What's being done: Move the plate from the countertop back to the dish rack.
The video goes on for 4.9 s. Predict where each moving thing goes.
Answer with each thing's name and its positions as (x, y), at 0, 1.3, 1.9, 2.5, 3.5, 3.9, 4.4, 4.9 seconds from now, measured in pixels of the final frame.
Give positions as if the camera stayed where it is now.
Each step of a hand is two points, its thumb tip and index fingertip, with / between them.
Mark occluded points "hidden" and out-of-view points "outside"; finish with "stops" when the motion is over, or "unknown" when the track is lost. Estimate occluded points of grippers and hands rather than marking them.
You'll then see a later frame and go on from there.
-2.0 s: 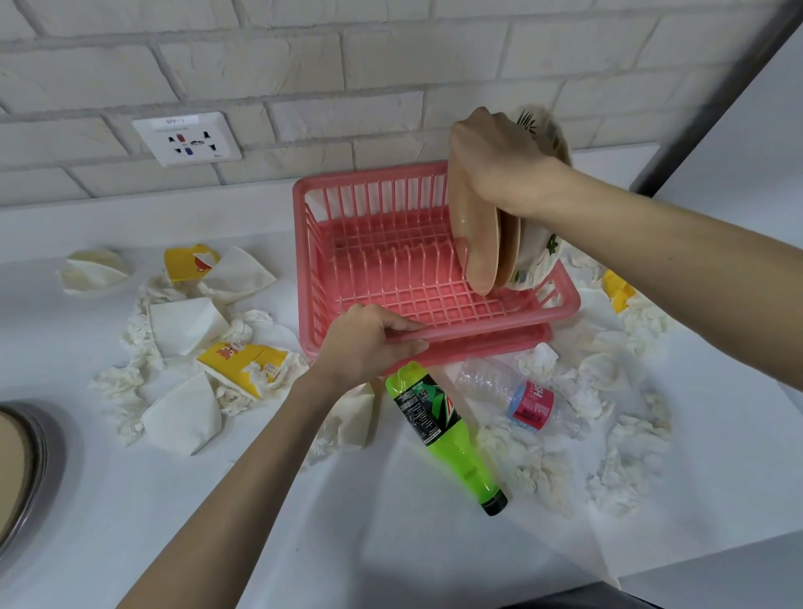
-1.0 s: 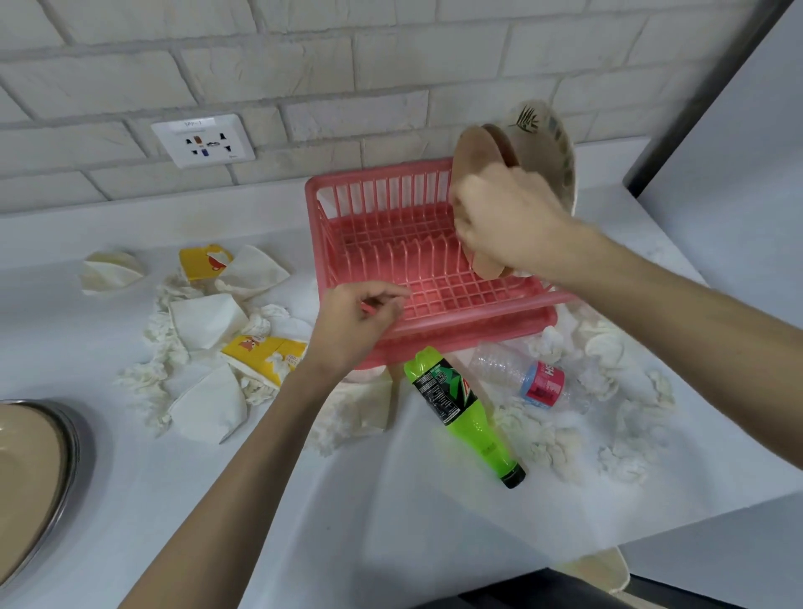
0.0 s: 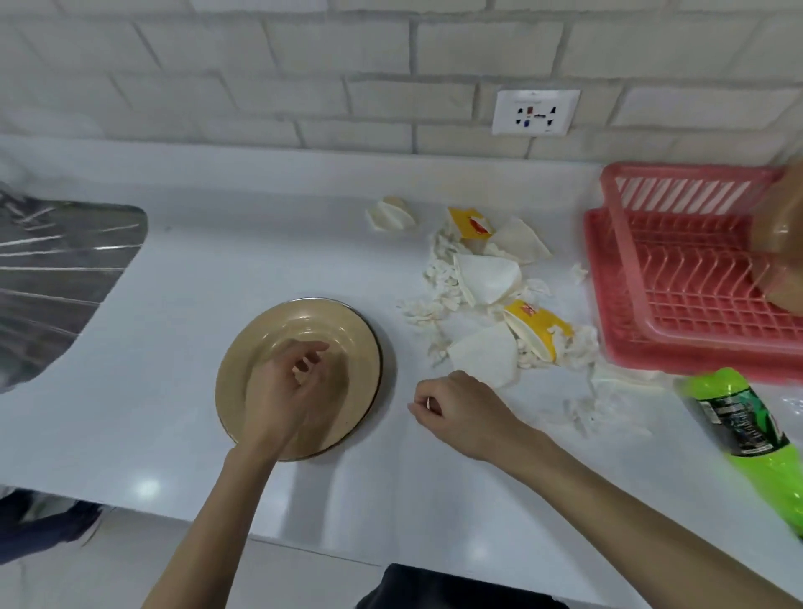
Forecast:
tan plate: (299, 377) (329, 335) (471, 312) (647, 286) outside outside (781, 249) (775, 244)
left hand: (326, 361)/(332, 352) (266, 293)/(266, 271) (408, 285)/(415, 258) (583, 281)/(586, 249) (788, 351)/(777, 336) (781, 348)/(779, 334) (785, 347)/(782, 334) (786, 348)/(786, 333)
right hand: (412, 402)/(431, 418) (396, 342)/(404, 356) (555, 302)/(556, 267) outside outside outside outside outside

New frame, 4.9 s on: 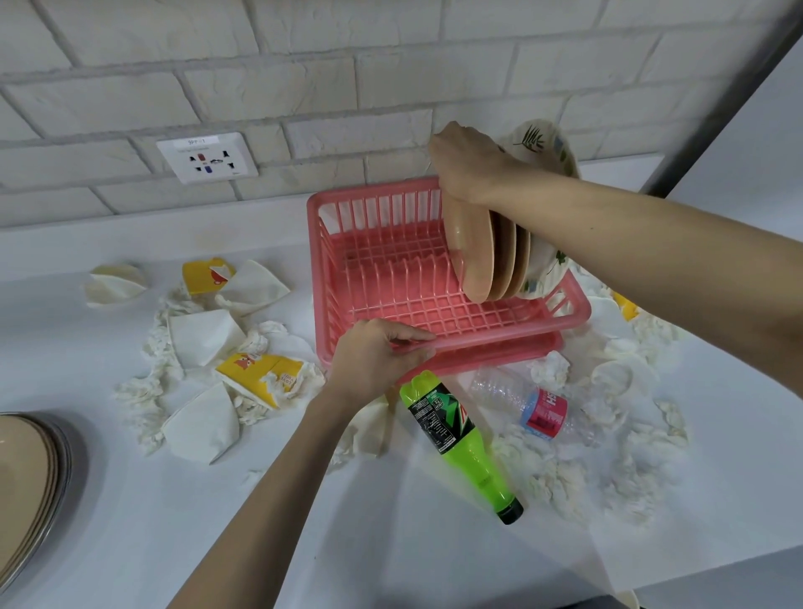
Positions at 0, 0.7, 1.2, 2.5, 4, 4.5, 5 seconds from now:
tan plate: (469, 239) (470, 239) (473, 220) stops
tan plate: (18, 492) (18, 492) (18, 492) (18, 492) (231, 364) (366, 302) (473, 190)
left hand: (436, 347)/(436, 333) (425, 340)/(427, 330) (332, 349)/(345, 341) outside (79, 355)/(82, 328) (258, 311)/(255, 284) (398, 357)/(402, 336)
right hand: (465, 160)/(450, 176) (478, 174)/(458, 178) (373, 308)/(371, 313) (50, 527)/(53, 528) (247, 346)/(248, 307) (397, 287)/(407, 205) (491, 158)/(481, 66)

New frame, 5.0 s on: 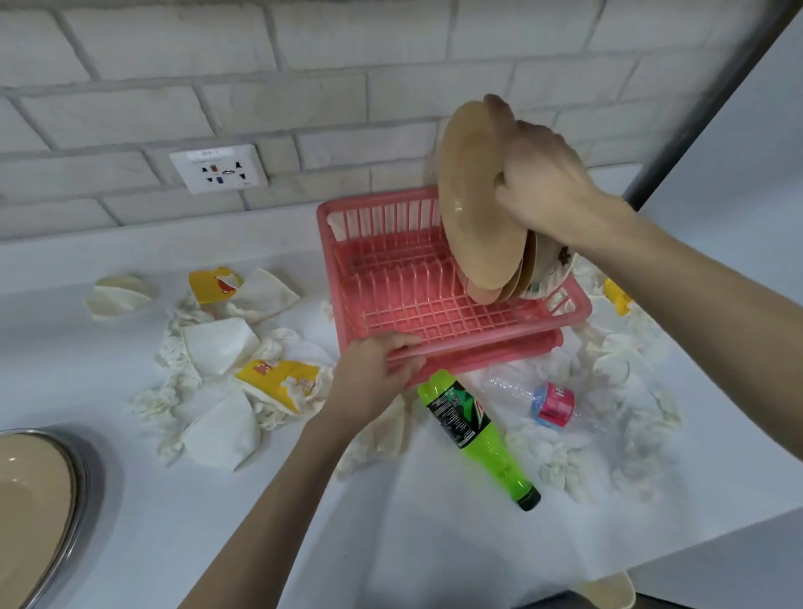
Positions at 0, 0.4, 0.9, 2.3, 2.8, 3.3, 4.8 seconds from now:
tan plate: (482, 198) (475, 238) (468, 252) (464, 278) stops
tan plate: (23, 515) (23, 515) (23, 515) (23, 515) (23, 515) (23, 515) (184, 427)
left hand: (420, 357)/(422, 337) (411, 358)/(420, 340) (410, 357)/(421, 341) (348, 359)/(365, 342) (102, 448)/(121, 429) outside (65, 416)/(58, 382)
right hand: (507, 170)/(497, 87) (475, 189)/(462, 130) (465, 202)/(464, 164) (380, 240)/(380, 208) (202, 411)/(198, 387) (106, 511)/(78, 483) (214, 406)/(210, 354)

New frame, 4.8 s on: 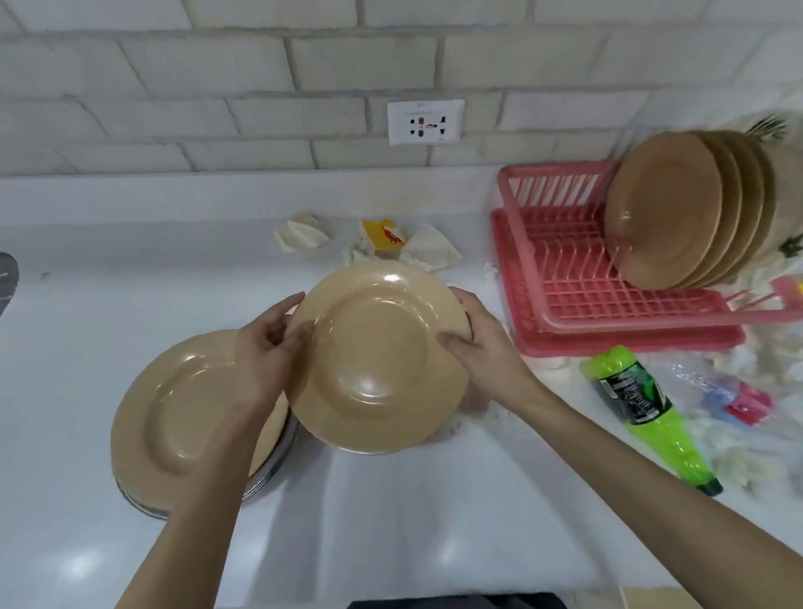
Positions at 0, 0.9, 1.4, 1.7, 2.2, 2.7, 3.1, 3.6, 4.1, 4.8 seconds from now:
tan plate: (378, 355) (667, 255) (723, 179) (674, 217) (640, 231) (636, 221) (640, 225) (637, 226) (642, 221) (613, 227)
left hand: (310, 325)/(306, 295) (530, 291)/(541, 261) (586, 324)/(584, 312) (586, 324)/(584, 312) (586, 323)/(583, 310) (586, 324)/(584, 310) (584, 324)/(585, 310) (585, 325)/(583, 311) (583, 328)/(583, 296) (418, 349)/(427, 320)
right hand: (441, 338)/(436, 292) (753, 210)/(742, 159) (799, 120)/(783, 67) (701, 146)/(695, 89) (661, 165)/(660, 129) (651, 147)/(656, 136) (656, 153)/(650, 142) (661, 157)/(653, 144) (663, 166)/(649, 127) (470, 313)/(447, 302)

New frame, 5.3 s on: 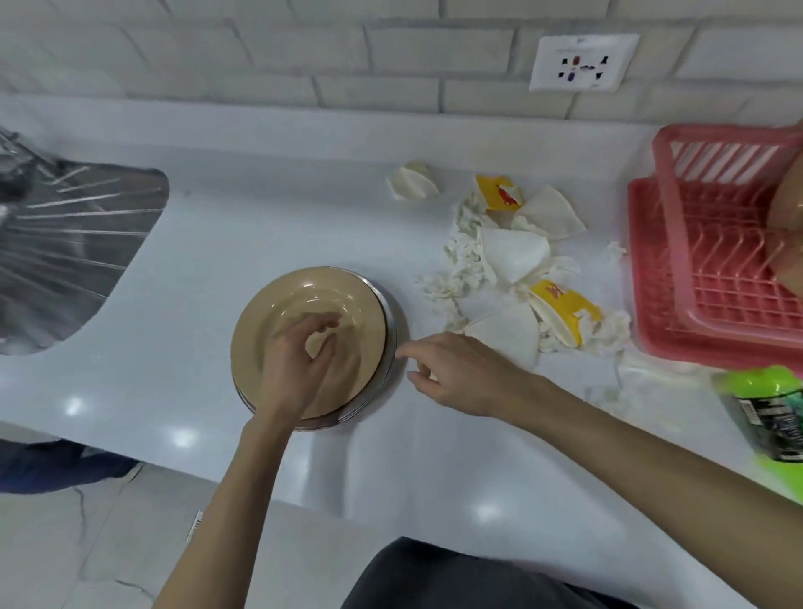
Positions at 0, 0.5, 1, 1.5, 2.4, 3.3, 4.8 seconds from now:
tan plate: (309, 343) (320, 345) (313, 308) (413, 283) outside outside outside
left hand: (332, 339)/(342, 321) (280, 314)/(258, 285) (262, 278)/(249, 262) (352, 246)/(349, 225) (662, 279)/(670, 248) (766, 339)/(748, 318) (757, 335)/(753, 315)
right hand: (409, 369)/(396, 356) (393, 384)/(372, 352) (398, 372)/(391, 337) (489, 326)/(481, 301) outside outside outside

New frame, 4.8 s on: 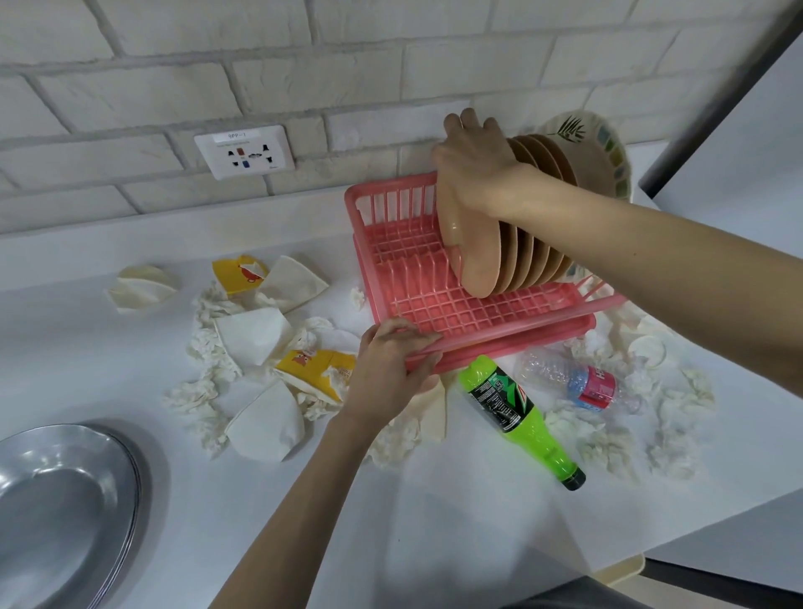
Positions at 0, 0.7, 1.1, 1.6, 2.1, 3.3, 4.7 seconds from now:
shiny steel plate: (48, 525) (48, 525) (48, 525) (48, 525) (60, 532) (138, 440) (495, 192)
left hand: (438, 349)/(440, 329) (408, 345)/(414, 325) (275, 397)/(293, 381) (59, 517)/(71, 506) outside outside (434, 353)/(429, 329)
right hand: (471, 161)/(458, 150) (454, 224)/(442, 210) (322, 350)/(333, 354) (160, 490)/(205, 485) (98, 522)/(152, 527) (191, 418)/(208, 435) (563, 135)/(548, 98)

